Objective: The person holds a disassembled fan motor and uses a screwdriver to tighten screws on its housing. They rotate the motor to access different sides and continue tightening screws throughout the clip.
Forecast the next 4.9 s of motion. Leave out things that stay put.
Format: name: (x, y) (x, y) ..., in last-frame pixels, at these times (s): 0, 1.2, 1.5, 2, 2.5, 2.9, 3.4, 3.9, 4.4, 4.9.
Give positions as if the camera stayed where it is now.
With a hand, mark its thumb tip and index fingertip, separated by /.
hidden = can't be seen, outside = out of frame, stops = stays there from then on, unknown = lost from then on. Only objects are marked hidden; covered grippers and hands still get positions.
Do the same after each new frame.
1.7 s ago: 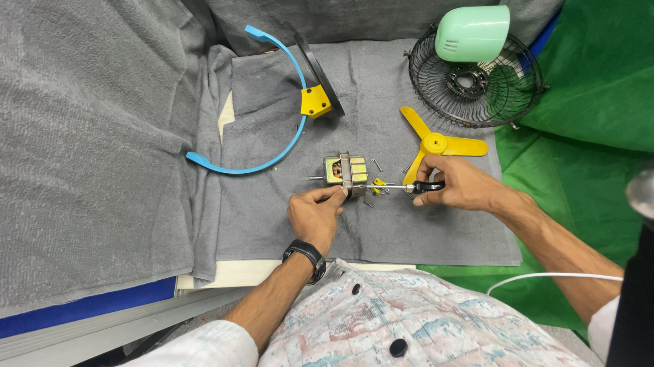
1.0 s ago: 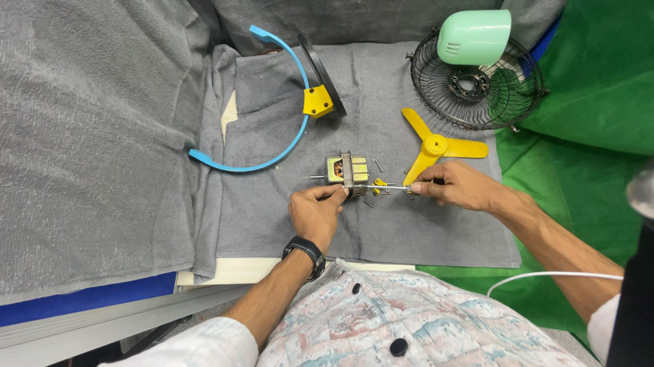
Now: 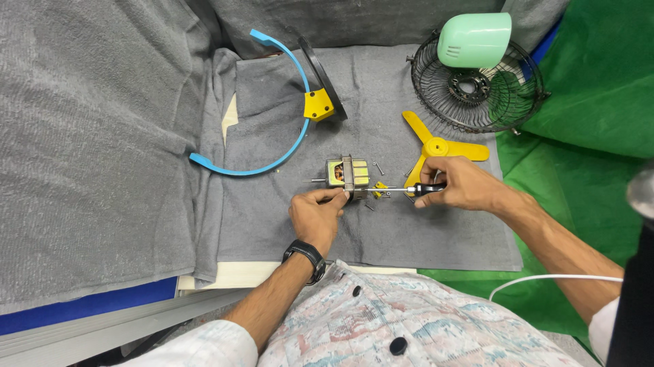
black-handled screwdriver: (412, 190) (412, 191) (412, 187) (410, 189) (408, 186) (410, 181) (405, 180) (407, 182) (404, 177) (405, 186)
right hand: (418, 207)/(429, 188) (417, 213)/(427, 186) (417, 200)/(421, 185) (415, 202)/(419, 187) (413, 198)/(415, 184) (414, 194)/(420, 180) (412, 192)/(418, 178) (415, 197)/(417, 179) (410, 192)/(415, 174) (406, 200)/(412, 182)

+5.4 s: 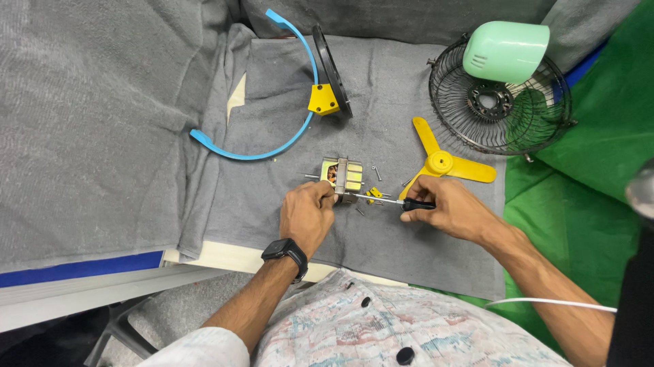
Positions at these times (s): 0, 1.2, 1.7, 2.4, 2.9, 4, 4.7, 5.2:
right hand: (402, 221)/(412, 201) (391, 225)/(405, 198) (393, 218)/(403, 197) (396, 215)/(407, 202) (391, 219)/(405, 193) (399, 215)/(415, 193) (396, 208)/(405, 192) (393, 209)/(404, 192)

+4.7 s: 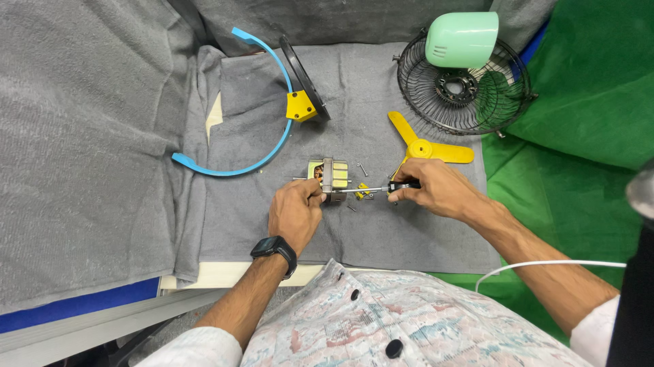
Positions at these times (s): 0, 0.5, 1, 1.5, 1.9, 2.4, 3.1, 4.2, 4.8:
right hand: (393, 200)/(399, 184) (391, 201)/(399, 184) (393, 197)/(400, 186) (392, 201)/(400, 185) (391, 198)/(402, 180) (390, 202)/(402, 180) (388, 206)/(401, 183) (395, 206)/(411, 195) (401, 197)/(414, 196)

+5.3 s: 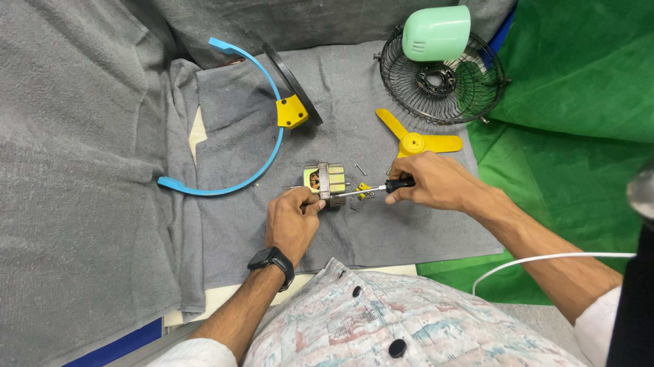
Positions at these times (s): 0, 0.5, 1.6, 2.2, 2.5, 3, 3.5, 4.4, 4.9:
right hand: (389, 203)/(400, 186) (388, 210)/(400, 188) (382, 220)/(392, 196) (383, 219)/(391, 189) (384, 207)/(389, 192) (381, 206)/(389, 187) (377, 211)/(383, 187) (372, 195)/(381, 188) (375, 205)/(382, 189)

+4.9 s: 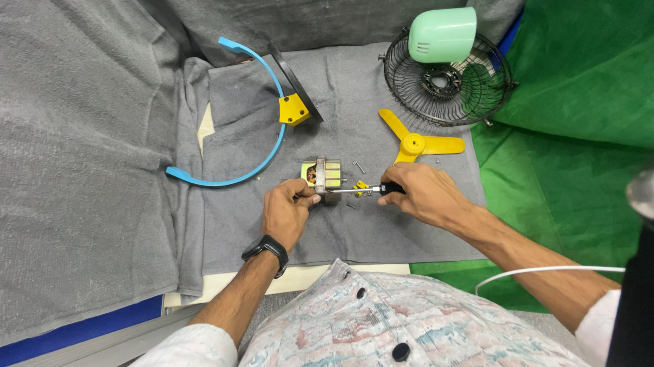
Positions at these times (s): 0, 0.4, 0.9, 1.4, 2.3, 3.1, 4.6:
left hand: (317, 196)/(311, 199) (318, 196)/(310, 198) (313, 195)/(307, 199) (310, 194)/(306, 198) (305, 192)/(306, 187) (299, 194)/(301, 188) (302, 200)/(301, 202)
right hand: (381, 203)/(388, 187) (380, 212)/(387, 183) (378, 202)/(384, 196) (377, 204)/(383, 190) (382, 206)/(387, 188) (371, 202)/(382, 183) (371, 210)/(381, 203)

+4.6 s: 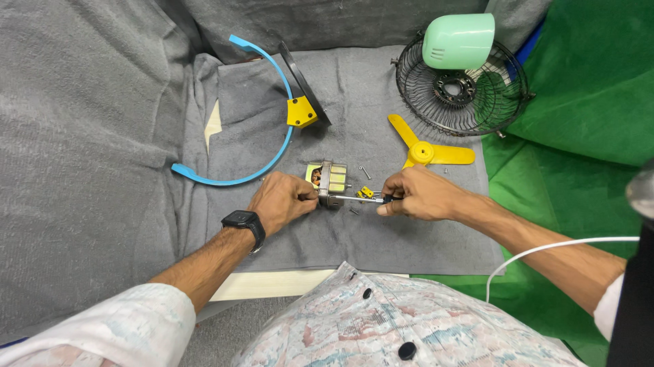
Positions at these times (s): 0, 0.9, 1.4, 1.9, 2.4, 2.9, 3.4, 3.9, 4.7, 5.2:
metal fan motor: (326, 181) (331, 182) (337, 182) (334, 191) (331, 195) (334, 181) stops
black-handled screwdriver: (379, 201) (385, 179) (375, 185) (381, 188) (376, 190) (376, 179) (380, 176) (415, 186) (392, 186) (388, 194)
left hand: (312, 202)/(311, 204) (322, 213)/(301, 158) (322, 208)/(319, 176) (316, 219)/(313, 188) (308, 194)/(313, 197) (322, 189)/(317, 185) (318, 190)/(312, 184) (317, 190)/(310, 189) (331, 202)/(322, 213) (334, 204)/(326, 212)
right hand: (381, 214)/(391, 207) (358, 196)/(361, 169) (350, 197)/(359, 169) (352, 202)/(359, 186) (346, 206)/(356, 188) (349, 207)/(364, 175) (356, 202)/(370, 175) (397, 189)/(398, 190) (380, 194)/(383, 192) (378, 199)/(376, 194)

